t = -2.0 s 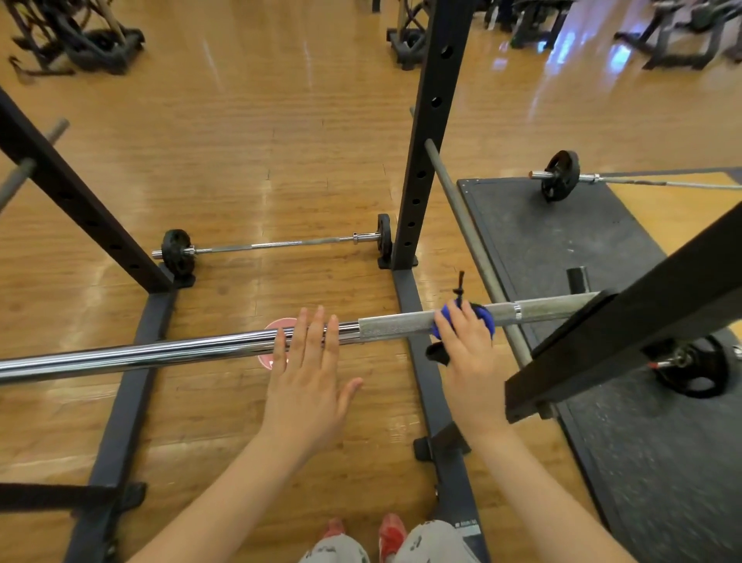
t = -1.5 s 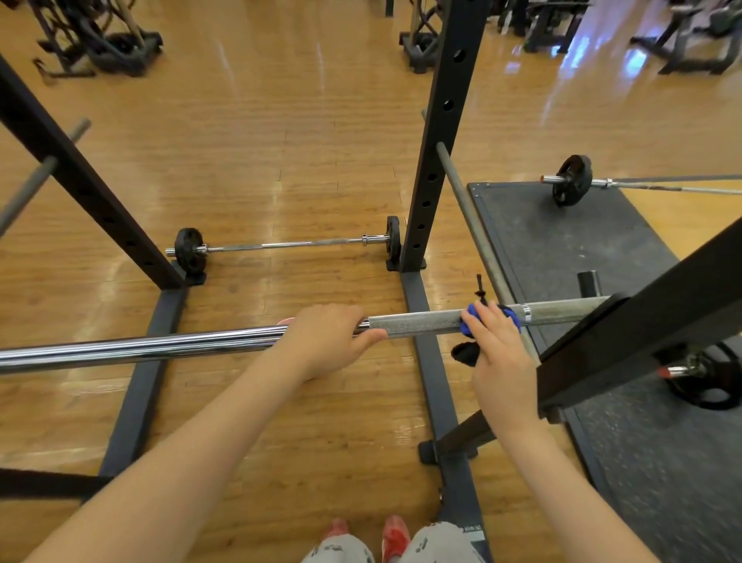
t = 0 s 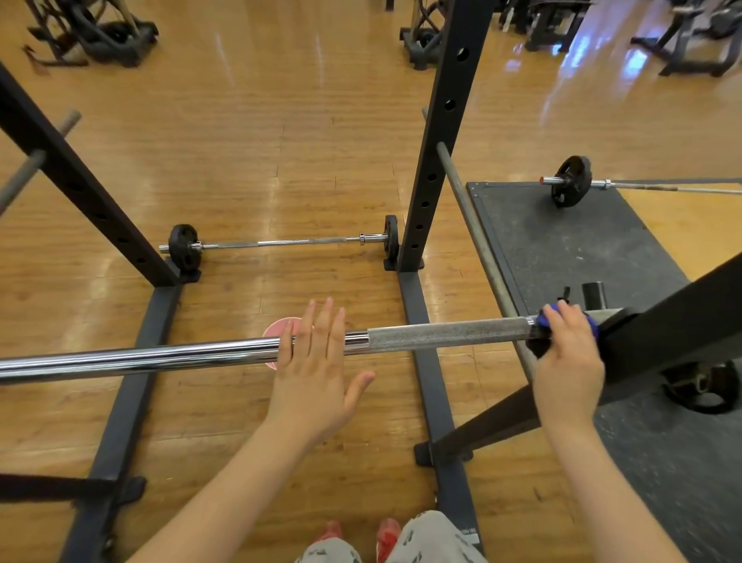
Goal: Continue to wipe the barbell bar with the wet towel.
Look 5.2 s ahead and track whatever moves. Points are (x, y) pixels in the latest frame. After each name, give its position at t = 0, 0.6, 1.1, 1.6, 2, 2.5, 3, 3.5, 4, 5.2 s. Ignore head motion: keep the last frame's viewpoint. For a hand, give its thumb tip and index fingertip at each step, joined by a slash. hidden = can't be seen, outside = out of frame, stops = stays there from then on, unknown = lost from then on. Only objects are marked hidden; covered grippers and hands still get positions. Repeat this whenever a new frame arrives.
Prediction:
blue and black towel: (561, 325) (514, 328) (527, 324) (549, 320) (562, 290) (576, 324) (571, 322) (577, 340) (580, 330) (635, 314)
left hand: (371, 355)/(333, 314) (369, 351)/(329, 320) (438, 351)/(412, 305) (527, 329)/(552, 282) (548, 289)/(566, 249) (577, 351)/(603, 295) (577, 299)/(584, 301) (560, 351)/(572, 320) (549, 349)/(583, 327) (592, 287)/(642, 313)
right hand: (549, 348)/(549, 314) (493, 351)/(490, 314) (509, 348)/(503, 309) (544, 333)/(552, 306) (578, 297)/(575, 283) (578, 342)/(590, 323) (578, 361)/(589, 338) (573, 376)/(582, 339) (602, 365)/(598, 345) (553, 367)/(552, 317)

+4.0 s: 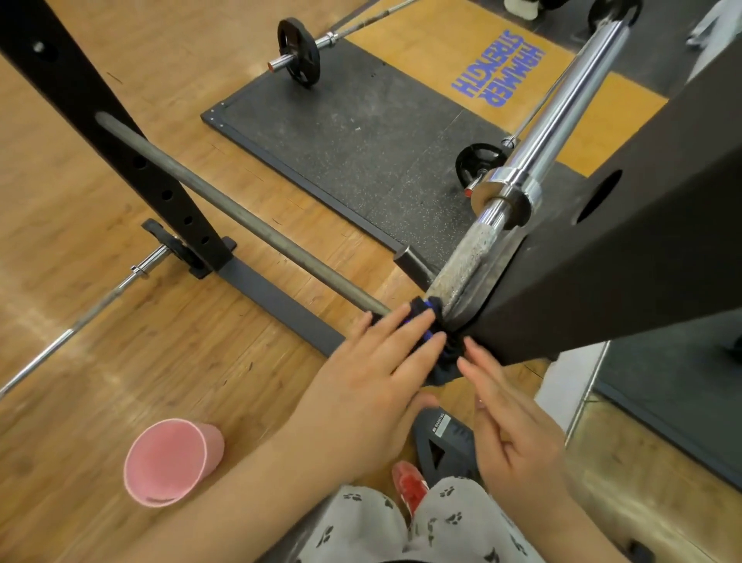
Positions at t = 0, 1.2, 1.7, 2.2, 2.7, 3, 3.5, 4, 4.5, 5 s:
blue and black towel: (431, 337) (460, 257) (443, 265) (457, 255) (457, 246) (424, 258) (375, 403) (345, 499) (317, 496) (319, 469)
left hand: (419, 387)/(432, 332) (403, 252)/(464, 249) (403, 273)/(471, 265) (430, 248)/(490, 237) (424, 230)/(485, 222) (423, 274)/(487, 251) (355, 429)/(378, 347) (366, 560)/(313, 464) outside outside
right hand: (482, 382)/(460, 350) (434, 393)/(395, 342) (440, 390)/(404, 338) (450, 388)/(403, 345) (449, 388)/(402, 347) (447, 386)/(405, 348) (449, 393)/(415, 343) (345, 494)/(282, 440) (348, 483)/(288, 470) (340, 483)/(304, 443)

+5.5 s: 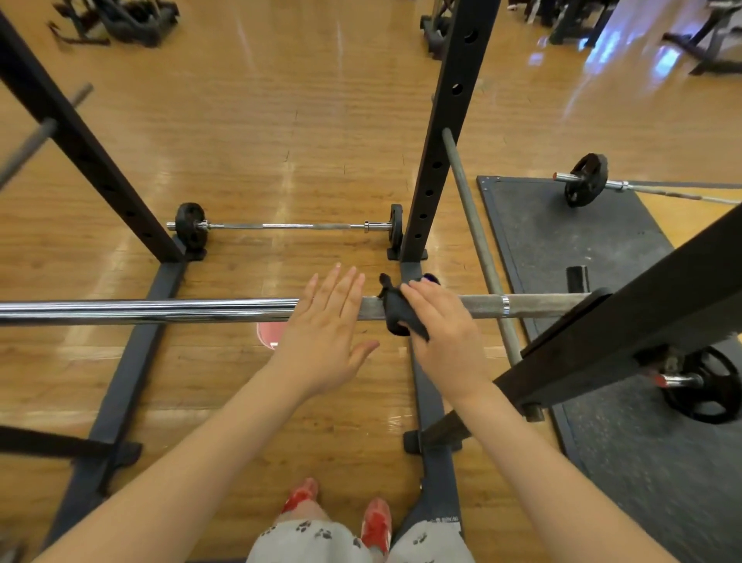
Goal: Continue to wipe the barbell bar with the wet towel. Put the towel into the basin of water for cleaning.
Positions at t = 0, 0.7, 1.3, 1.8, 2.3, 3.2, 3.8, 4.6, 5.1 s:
blue and black towel: (401, 309) (393, 310) (308, 310) (303, 312) (152, 316) outside (85, 319) (331, 319) (293, 406)
left hand: (379, 331)/(353, 272) (285, 349)/(261, 291) (167, 358)/(128, 311) (156, 362)/(128, 309) (87, 361)/(33, 301) outside (46, 360)/(34, 293) (303, 365)/(307, 307) (263, 412)/(254, 370)
right hand: (411, 326)/(409, 288) (398, 333)/(398, 293) (316, 333)/(314, 290) (306, 331)/(302, 288) (170, 341)/(154, 296) (30, 341)/(8, 303) (104, 342)/(74, 300) (338, 333)/(329, 292) (277, 381)/(271, 371)

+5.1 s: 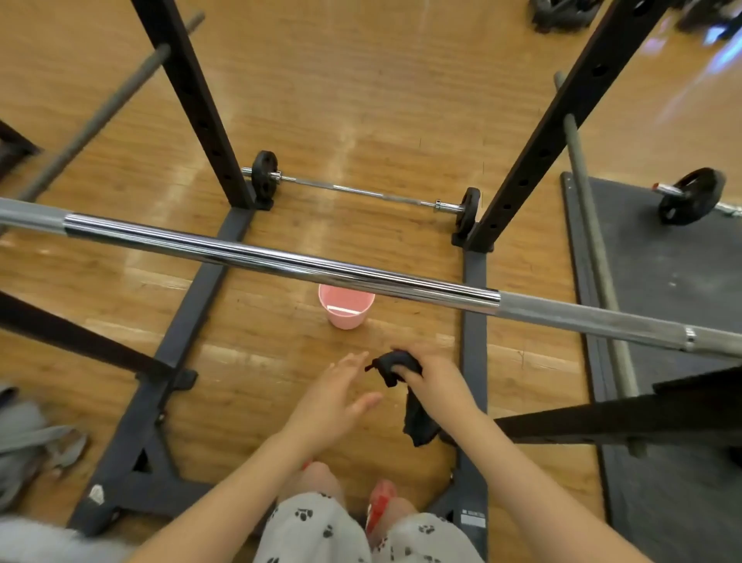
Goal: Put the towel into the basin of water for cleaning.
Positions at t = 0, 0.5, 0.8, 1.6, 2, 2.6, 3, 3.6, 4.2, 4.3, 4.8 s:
blue and black towel: (409, 389) (364, 328) (374, 329) (359, 330) (366, 338) (362, 336) (349, 315) (342, 298) stops
left hand: (383, 389)/(371, 343) (353, 312)/(358, 313) (362, 310)/(366, 311) (341, 314)/(340, 325) (341, 323)/(348, 314) (337, 320)/(343, 317) (326, 306)/(332, 301) (333, 280)/(332, 275) (330, 278)/(333, 276) (328, 276)/(334, 275) (323, 282)/(323, 272)
right hand: (396, 360)/(387, 348) (362, 326)/(355, 319) (367, 326)/(364, 321) (371, 321)/(368, 323) (380, 317)/(375, 318) (380, 318)/(377, 319) (368, 304)/(363, 306) (359, 295)/(361, 289) (356, 289)/(357, 283) (355, 291)/(355, 283) (362, 291)/(358, 285)

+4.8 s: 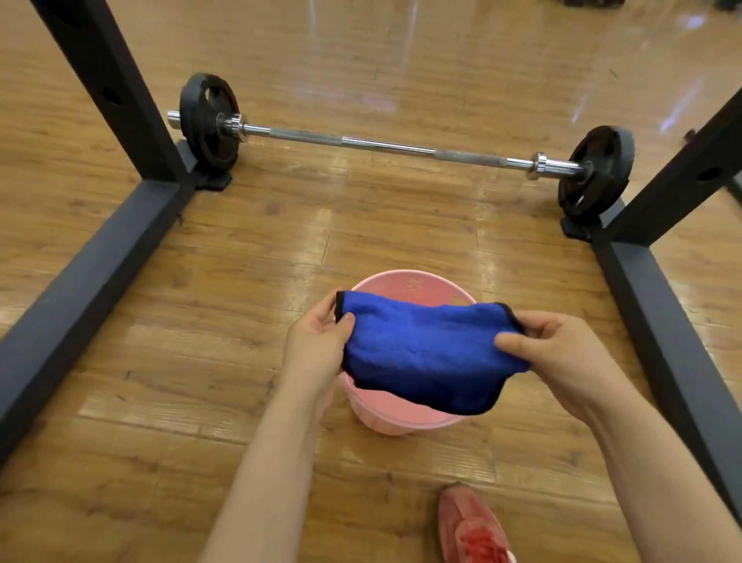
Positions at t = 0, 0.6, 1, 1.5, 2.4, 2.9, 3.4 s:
blue and black towel: (427, 352) (429, 331) (435, 326) (456, 339) (475, 357) (486, 344) (478, 354)
left hand: (352, 316)/(350, 284) (344, 296)/(334, 297) (356, 307)/(363, 308) (432, 314)/(449, 308) (466, 341)/(459, 322) (460, 324)/(461, 317) (464, 338)/(463, 335)
right hand: (491, 338)/(481, 319) (512, 315)/(516, 307) (527, 312)/(522, 305) (484, 308)/(477, 312) (499, 340)/(489, 328) (510, 324)/(504, 322) (488, 340)/(476, 336)

